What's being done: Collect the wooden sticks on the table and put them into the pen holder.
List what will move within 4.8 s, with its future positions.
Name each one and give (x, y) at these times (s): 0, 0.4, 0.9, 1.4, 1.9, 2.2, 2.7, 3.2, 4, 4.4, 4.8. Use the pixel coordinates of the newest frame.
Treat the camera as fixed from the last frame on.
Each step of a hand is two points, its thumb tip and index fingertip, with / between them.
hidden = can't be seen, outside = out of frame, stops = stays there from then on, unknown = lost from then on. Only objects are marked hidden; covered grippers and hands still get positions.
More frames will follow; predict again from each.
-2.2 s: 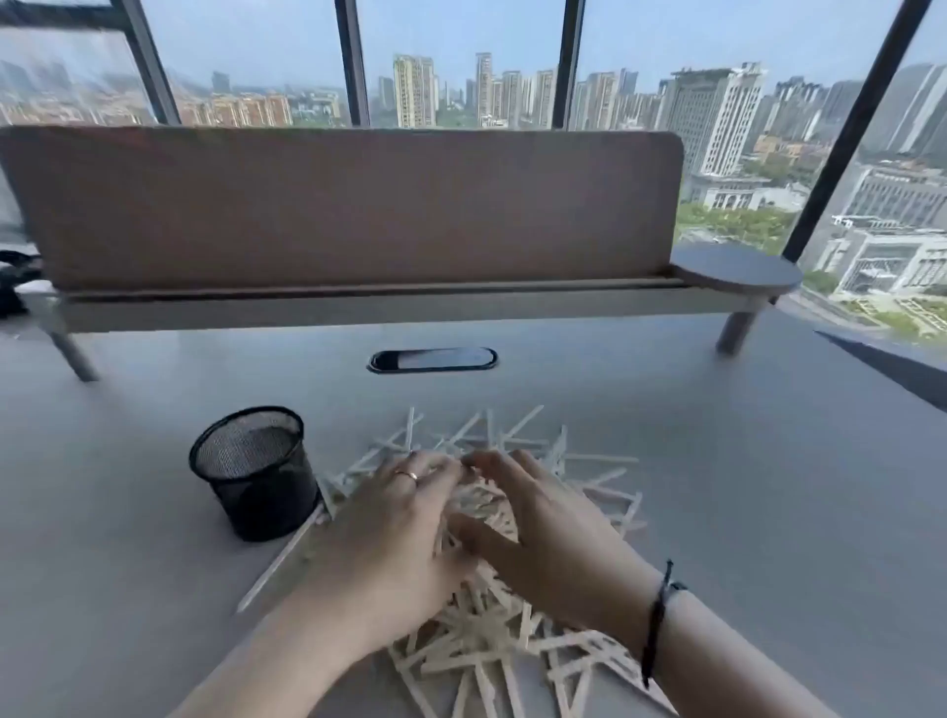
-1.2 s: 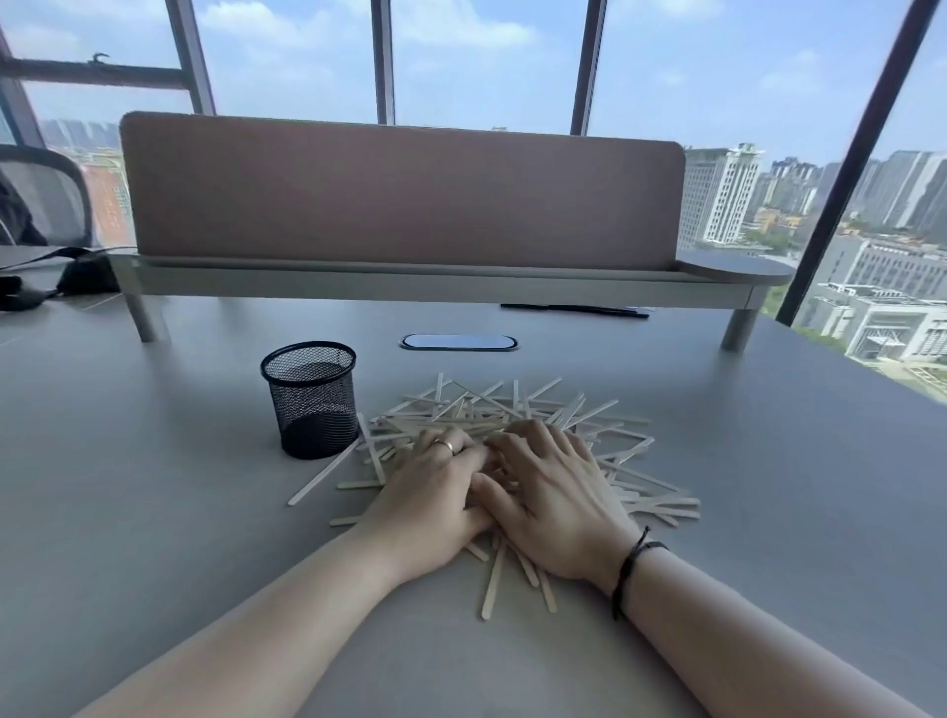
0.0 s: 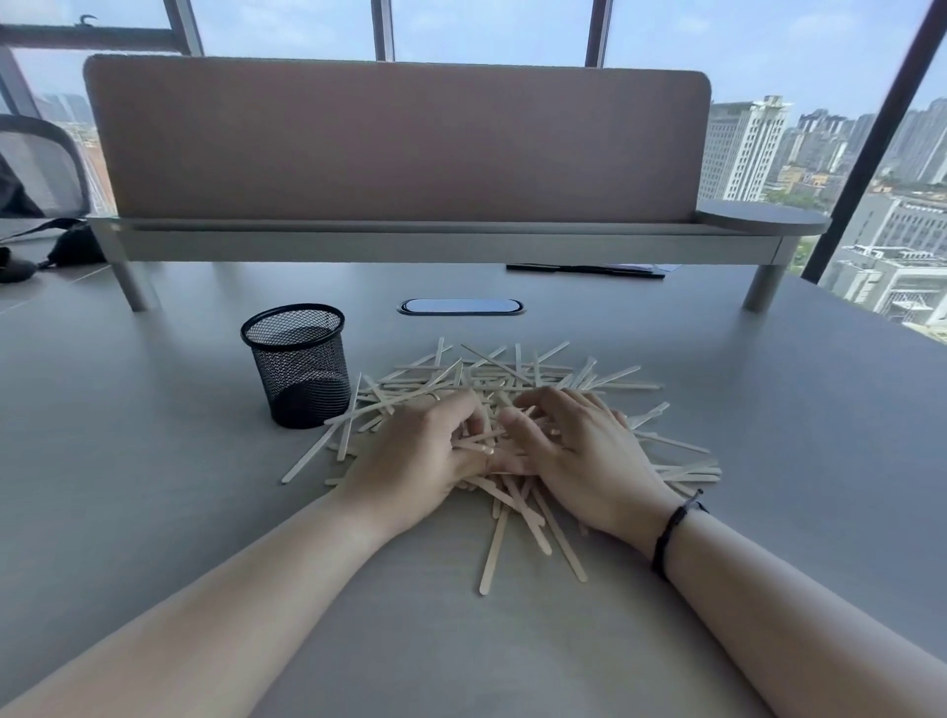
bunch of wooden sticks: (471, 441) (458, 446) (444, 430) (345, 281) (370, 354) (361, 360) (322, 331) (380, 366) (370, 407) (365, 410) (357, 389)
bunch of wooden sticks: hidden hidden (576, 467) (541, 456) (511, 460) (506, 466) (509, 459) (593, 305) (474, 414) (500, 412) (496, 397)
left hand: (520, 462)/(473, 440) (540, 493)/(491, 437) (529, 472)/(440, 440) (368, 277)/(343, 368) (403, 317)/(365, 396) (392, 322)/(350, 385) (334, 267)/(307, 345) (419, 344)/(375, 405) (405, 330)/(378, 406) (404, 336)/(356, 397) (386, 309)/(342, 383)
right hand: (509, 410)/(512, 408) (514, 403)/(519, 422) (580, 357)/(555, 440) (557, 384)/(547, 466) (450, 491)/(527, 468) (462, 480)/(484, 449) (482, 451)/(478, 451) (543, 263)/(581, 354) (407, 355)/(460, 404) (445, 324)/(502, 395) (452, 323)/(488, 387)

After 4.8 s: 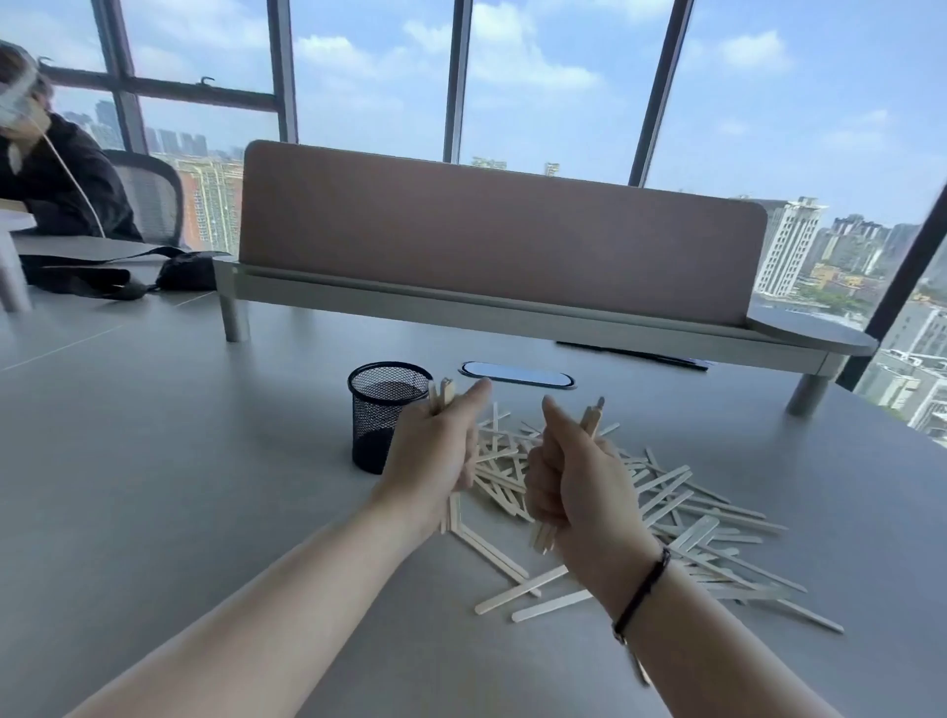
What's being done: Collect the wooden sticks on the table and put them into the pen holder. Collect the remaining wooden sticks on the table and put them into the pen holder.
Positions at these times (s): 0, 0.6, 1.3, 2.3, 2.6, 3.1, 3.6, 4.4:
bunch of wooden sticks: (447, 449) (375, 383) (395, 402) stops
bunch of wooden sticks: (570, 474) (404, 381) (409, 403) stops
bunch of wooden sticks: hidden hidden hidden (562, 553) (559, 548) (549, 523) (513, 456) (476, 475)
left hand: (487, 385)/(452, 447) (388, 279)/(381, 321) (588, 605)/(565, 475) (605, 599)/(601, 528) (600, 583)/(577, 535) (578, 520)/(549, 516) (539, 448)/(521, 468) (517, 422)/(479, 495)
right hand: (544, 405)/(577, 468) (396, 288)/(396, 312) (596, 481)/(600, 460) (617, 462)/(599, 469) (619, 463)/(599, 475) (707, 426)/(645, 460) (581, 530)/(579, 481) (574, 575)/(585, 525)

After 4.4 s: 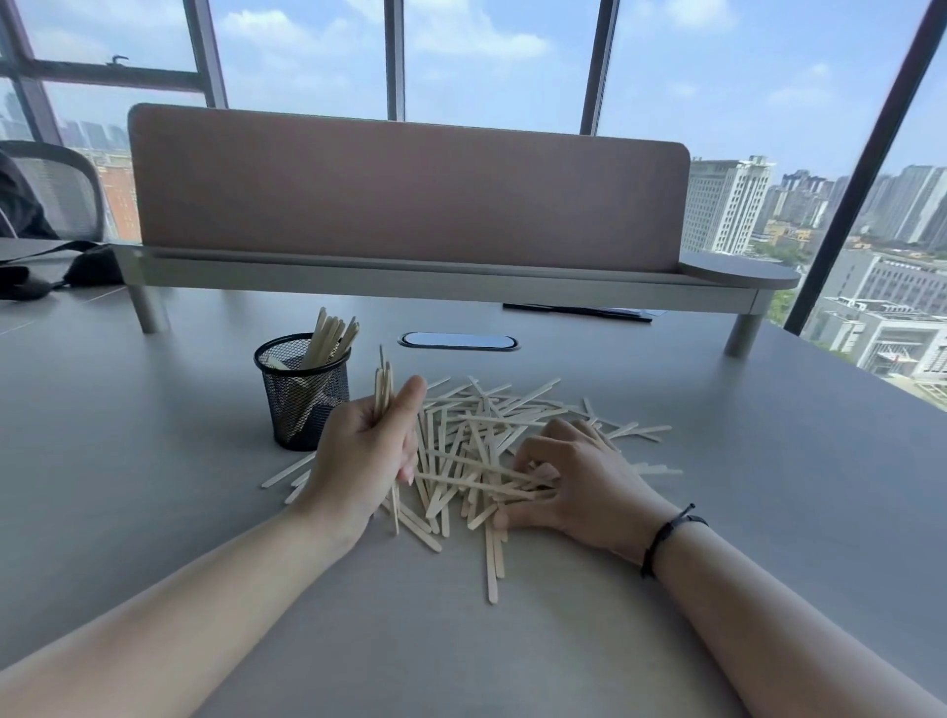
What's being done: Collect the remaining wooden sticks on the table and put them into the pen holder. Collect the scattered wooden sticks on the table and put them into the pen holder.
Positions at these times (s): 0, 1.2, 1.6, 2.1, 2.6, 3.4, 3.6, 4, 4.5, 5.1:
bunch of wooden sticks: (386, 437) (374, 435) (365, 438) (369, 442) (325, 417) (282, 357) (282, 357) hidden hidden hidden
bunch of wooden sticks: (540, 481) (521, 469) (547, 368) (521, 418) (499, 383) (316, 284) (309, 334) (311, 345) (314, 359) hidden
left hand: (424, 377)/(391, 456) (418, 378)/(371, 445) (411, 379)/(369, 448) (412, 387)/(379, 452) (375, 338)/(335, 409) (258, 252)/(274, 262) (217, 199)/(231, 211) (354, 290)/(359, 320) (483, 444)/(407, 385) (464, 443)/(417, 406)
right hand: (496, 526)/(515, 478) (461, 485)/(548, 474) (491, 309)/(541, 381) (480, 366)/(500, 424) (460, 318)/(499, 371) (288, 199)/(305, 253) (280, 228)/(291, 259) (352, 260)/(355, 286) (565, 423)/(590, 401) (537, 433)/(554, 402)

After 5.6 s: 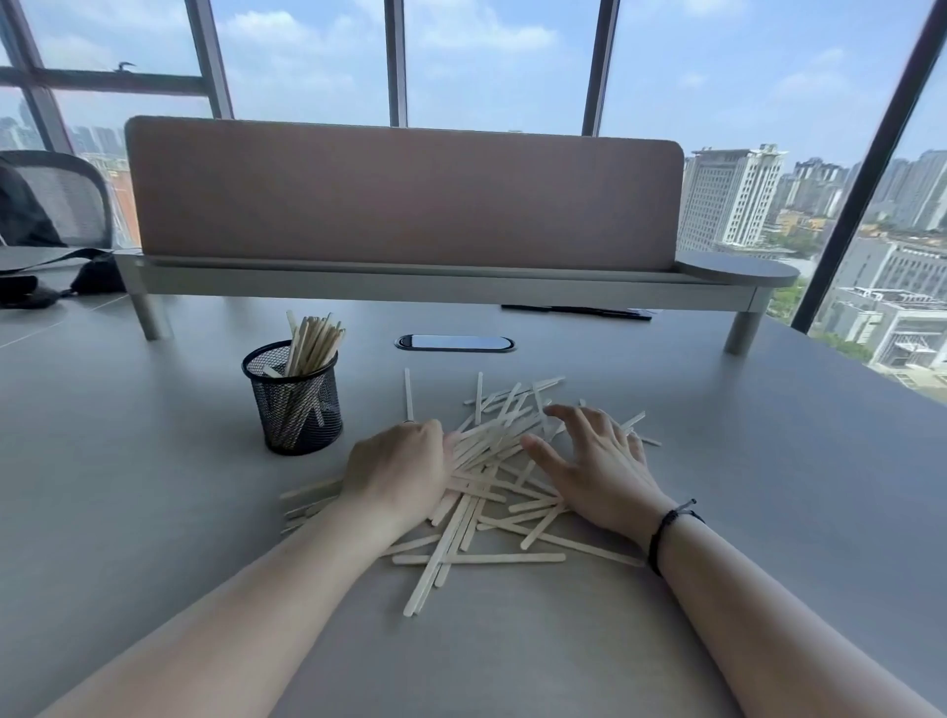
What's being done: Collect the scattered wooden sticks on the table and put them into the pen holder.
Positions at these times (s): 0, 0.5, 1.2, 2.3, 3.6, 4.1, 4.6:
bunch of wooden sticks: (414, 474) (410, 486) (378, 448) (365, 362) (343, 406) (318, 397) (285, 387)
bunch of wooden sticks: hidden hidden hidden (481, 475) (510, 479) (511, 474) (495, 476)
left hand: (455, 421)/(434, 452) (504, 464)/(446, 451) (478, 441)/(400, 447) (417, 331)/(380, 390) (369, 321)/(340, 389) (337, 299)/(308, 380) (288, 277)/(268, 359)
right hand: (526, 434)/(541, 409) (529, 435)/(540, 409) (513, 447)/(534, 398) (423, 499)/(459, 461) (425, 478)/(506, 477) (430, 475)/(508, 471) (486, 488)/(506, 475)

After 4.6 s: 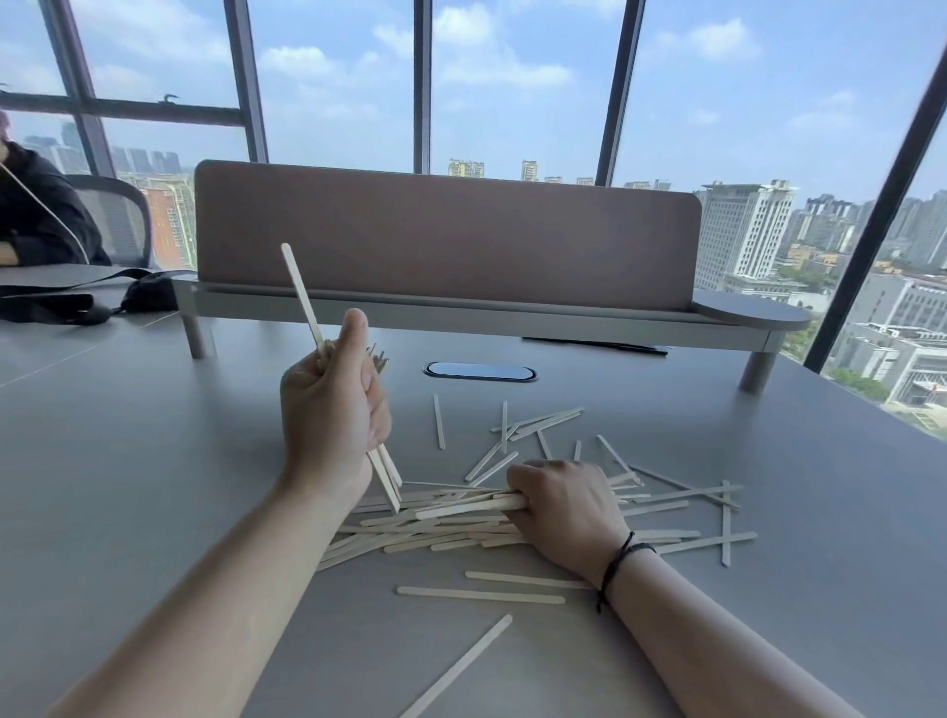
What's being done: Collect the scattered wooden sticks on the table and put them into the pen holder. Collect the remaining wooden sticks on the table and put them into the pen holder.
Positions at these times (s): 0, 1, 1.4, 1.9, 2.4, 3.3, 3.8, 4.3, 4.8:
bunch of wooden sticks: (352, 415) (431, 472) (431, 476) (432, 483) (430, 485) (289, 325) (324, 391) hidden hidden
bunch of wooden sticks: (525, 502) (558, 422) (532, 449) (536, 486) (538, 491) (356, 318) (329, 374) (334, 407) (340, 404)
left hand: (359, 318)/(340, 390) (479, 421)/(440, 465) (476, 427)/(453, 478) (475, 413)/(449, 466) (470, 412)/(446, 466) (292, 237)/(293, 295) (325, 306)/(333, 335) (341, 330)/(339, 321) (406, 352)/(388, 332)
right hand: (516, 513)/(536, 502) (517, 393)/(557, 448) (484, 442)/(510, 500) (486, 439)/(523, 485) (488, 431)/(525, 467) (365, 229)/(382, 286) (326, 297)/(329, 288) (328, 372)/(321, 376) (419, 489)/(417, 440)

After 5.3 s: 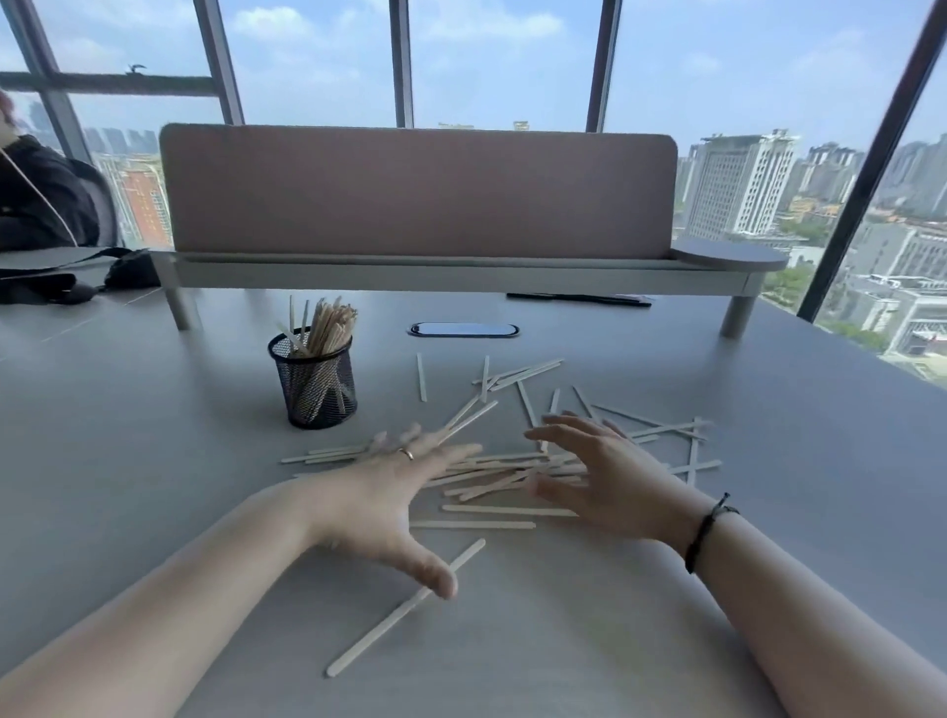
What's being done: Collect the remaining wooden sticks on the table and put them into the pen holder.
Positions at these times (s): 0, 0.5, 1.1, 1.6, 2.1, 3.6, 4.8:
pile of wooden sticks: (488, 471) (485, 443) (493, 444) (471, 462) (469, 457) (475, 450) (492, 451)
left hand: (453, 593)/(480, 446) (479, 475)/(449, 408) (468, 475)/(450, 410) (479, 527)/(470, 404) (466, 492)/(475, 406) (456, 451)/(457, 400) (469, 480)/(441, 391)
right hand: (527, 480)/(523, 431) (514, 454)/(525, 412) (562, 420)/(606, 408) (470, 446)/(504, 435) (446, 466)/(438, 471) (490, 373)/(481, 372) (554, 435)/(569, 392)

